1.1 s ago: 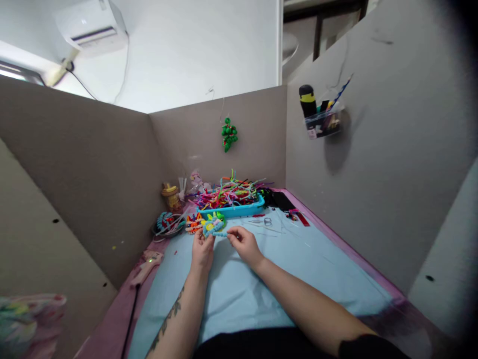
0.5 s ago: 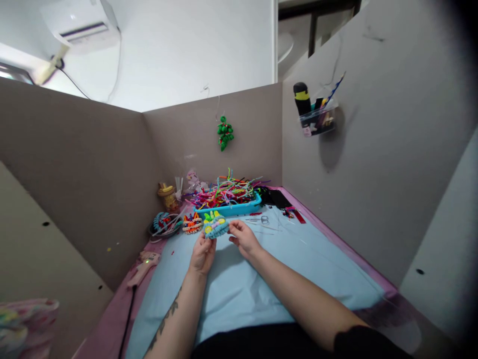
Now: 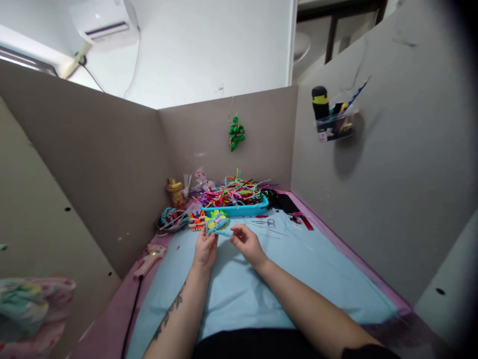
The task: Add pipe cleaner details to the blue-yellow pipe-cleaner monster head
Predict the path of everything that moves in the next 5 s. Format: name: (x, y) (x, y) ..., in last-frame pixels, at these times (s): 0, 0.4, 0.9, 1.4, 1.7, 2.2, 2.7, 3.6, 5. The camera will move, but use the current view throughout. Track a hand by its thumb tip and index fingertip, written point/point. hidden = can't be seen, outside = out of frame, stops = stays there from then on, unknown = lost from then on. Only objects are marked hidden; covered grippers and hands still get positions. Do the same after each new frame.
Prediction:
blue-yellow pipe-cleaner monster head: (217, 226) (218, 226) (224, 228) (228, 230) (230, 230) (233, 230) (229, 230) (227, 229) (224, 232)
left hand: (215, 233)/(208, 222) (216, 233)/(210, 223) (218, 237)/(217, 223) (222, 241)/(223, 225) (222, 242)/(224, 226) (218, 240)/(220, 225) (223, 239)/(218, 220) (221, 236)/(215, 221) (225, 238)/(215, 226)
right hand: (231, 236)/(232, 230) (233, 234)/(231, 232) (238, 227)/(240, 227) (239, 227)/(240, 226) (241, 226)/(242, 226) (243, 227)/(244, 224) (240, 229)/(241, 223) (237, 230)/(240, 225) (231, 237)/(236, 231)

